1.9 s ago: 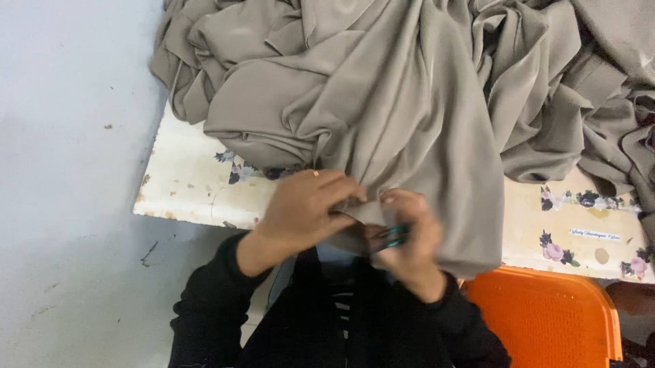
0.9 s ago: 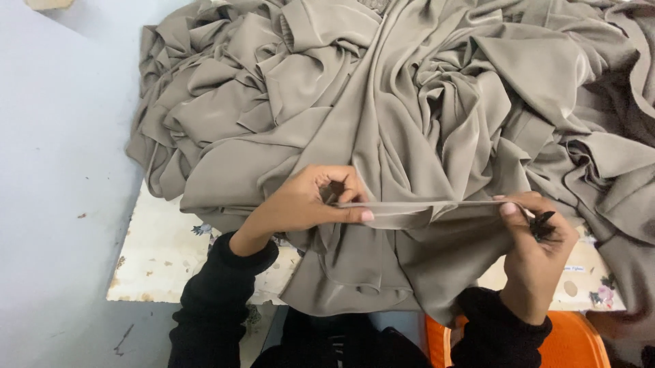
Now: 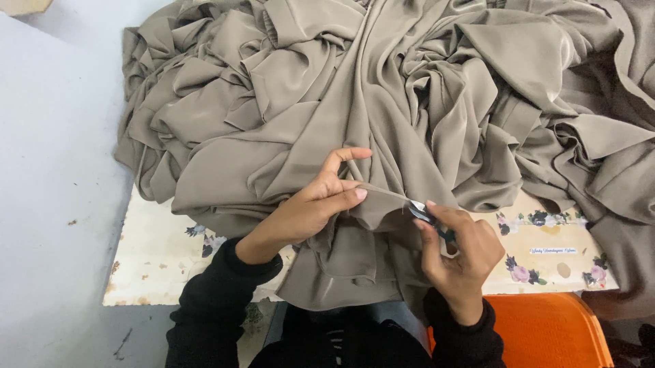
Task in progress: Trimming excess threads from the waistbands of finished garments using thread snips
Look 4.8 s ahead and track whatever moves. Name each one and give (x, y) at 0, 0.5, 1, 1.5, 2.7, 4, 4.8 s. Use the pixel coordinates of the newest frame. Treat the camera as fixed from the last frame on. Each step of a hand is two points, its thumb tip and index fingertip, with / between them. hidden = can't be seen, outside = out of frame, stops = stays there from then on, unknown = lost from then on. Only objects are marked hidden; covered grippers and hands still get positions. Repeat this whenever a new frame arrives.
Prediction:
teal and black thread snips: (432, 221) (426, 223) (445, 227) (417, 233) (401, 230) (474, 243) (430, 231)
left hand: (362, 190)/(371, 154) (367, 199)/(377, 164) (377, 211)/(382, 158) (378, 217)/(386, 166) (381, 220)/(378, 153) (390, 224)/(355, 210) (395, 215)/(392, 179)
right hand: (418, 216)/(430, 210) (420, 215)/(427, 213) (416, 226)/(437, 204) (416, 229)/(418, 218) (412, 227)/(407, 222) (446, 221)/(451, 226) (417, 220)/(424, 218)

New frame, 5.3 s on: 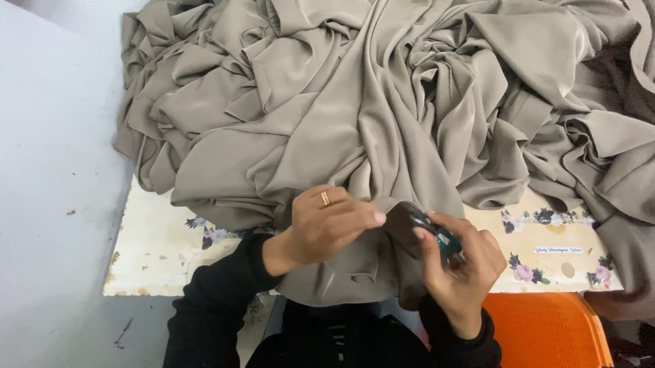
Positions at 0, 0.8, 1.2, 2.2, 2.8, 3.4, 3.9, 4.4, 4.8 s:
teal and black thread snips: (435, 232) (436, 233) (464, 227) (416, 221) (443, 233) (412, 230) (406, 231) stops
left hand: (374, 201)/(380, 217) (380, 220)/(390, 220) (387, 201)/(395, 157) (382, 204)/(393, 150) (385, 216)/(388, 153) (384, 223)/(391, 158) (385, 229)/(387, 155) stops
right hand: (421, 225)/(430, 221) (399, 230)/(444, 199) (432, 218)/(456, 201) (423, 219)/(425, 210) (415, 233)/(443, 207) (420, 232)/(424, 220) (410, 232)/(418, 220) stops

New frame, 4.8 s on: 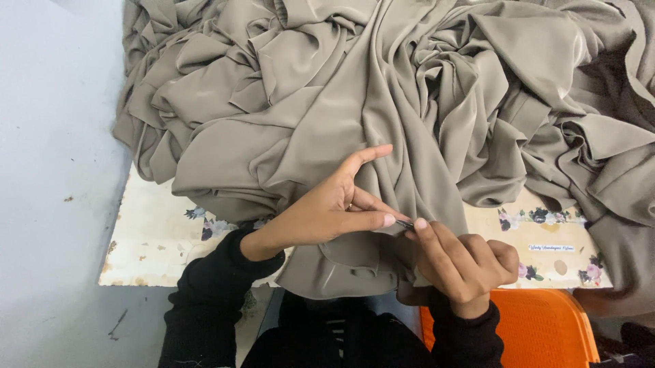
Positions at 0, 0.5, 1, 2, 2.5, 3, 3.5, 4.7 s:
teal and black thread snips: (407, 227) (408, 227) (408, 229) hidden hidden (516, 269) (466, 290) (421, 290)
taupe garment with elastic waistband: (383, 171) (384, 172) (384, 172) (437, 187) (441, 196) (303, 175) (298, 175) (295, 178)
left hand: (390, 220)/(391, 148) (391, 221)/(392, 148) (391, 222)/(392, 148) (361, 208)/(378, 197) (329, 248)/(313, 232) unknown
right hand: (417, 229)/(421, 219) (415, 228)/(421, 223) (417, 230)/(419, 222) (603, 283)/(616, 272) (595, 267)/(621, 287) (484, 257)/(488, 260) (429, 285)/(426, 284) (421, 295)/(431, 279)

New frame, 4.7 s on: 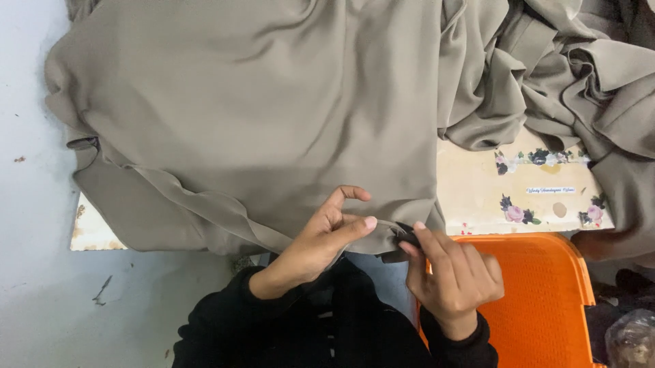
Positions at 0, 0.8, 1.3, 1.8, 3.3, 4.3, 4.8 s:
teal and black thread snips: (408, 236) (403, 247) (434, 268) (409, 259) (409, 258) (399, 256) (399, 259)
taupe garment with elastic waistband: (266, 123) (269, 138) (270, 146) (272, 149) (266, 150) stops
left hand: (371, 223)/(369, 203) (373, 235)/(384, 209) (377, 248)/(380, 202) (379, 248)/(389, 201) (373, 252)/(378, 192) (366, 257)/(376, 189) (364, 258)/(373, 188)
right hand: (408, 241)/(419, 225) (408, 253)/(414, 236) (432, 249)/(419, 245) (405, 259)/(413, 243) (400, 254)/(412, 240) (400, 257)/(407, 244) (400, 259)/(410, 247)

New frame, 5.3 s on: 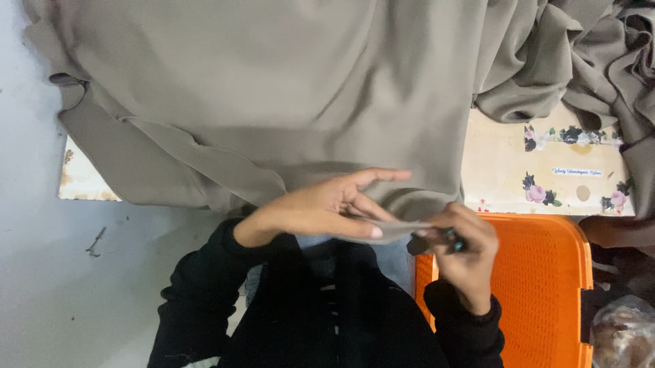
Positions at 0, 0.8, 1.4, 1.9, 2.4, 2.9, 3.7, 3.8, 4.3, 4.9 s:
teal and black thread snips: (450, 241) (496, 192) (532, 198) (402, 205) (522, 196) (429, 201) (576, 186) (578, 182) (428, 202) (548, 172)
taupe garment with elastic waistband: (281, 107) (283, 100) (288, 92) (292, 94) (295, 97) (314, 99) (329, 104) (336, 103) (360, 101) (389, 116)
left hand: (379, 234)/(405, 175) (300, 177)/(311, 176) (283, 193)/(282, 188) (360, 198)/(373, 182) (260, 162)/(262, 158) (349, 183)/(356, 177) (252, 181)/(254, 176) (259, 171)/(259, 167) (360, 211)/(363, 185) (330, 230)/(325, 201)
right hand: (425, 230)/(425, 232) (494, 177)/(507, 158) (501, 166)/(500, 171) (371, 202)/(380, 167) (496, 168)/(498, 171) (400, 191)/(408, 154) (564, 160)/(562, 181) (574, 168)/(571, 183) (387, 203)/(391, 193) (524, 150)/(523, 172)

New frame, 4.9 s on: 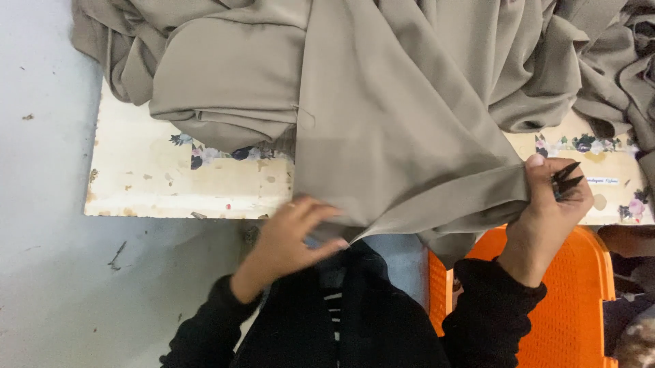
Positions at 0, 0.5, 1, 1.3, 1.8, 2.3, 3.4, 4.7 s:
teal and black thread snips: (564, 181) (575, 154) (646, 16) (534, 146) (607, 141) (583, 108) (444, 186) (470, 78)
taupe garment with elastic waistband: (399, 128) (398, 133) (438, 107) (429, 106) (427, 109) (406, 62) (401, 126) (379, 147)
left hand: (343, 241)/(338, 213) (390, 233)/(385, 208) (270, 6)/outside (281, 56)/(270, 42) (282, 61)/(307, 48) outside (399, 209)/(409, 199) (384, 116)/(381, 69)
right hand: (537, 159)/(537, 181) (547, 136)/(554, 139) (573, 14)/(605, 7) (492, 138)/(503, 133) (571, 136)/(597, 123) (564, 100)/(592, 77) (405, 202)/(401, 168) (446, 86)/(449, 67)

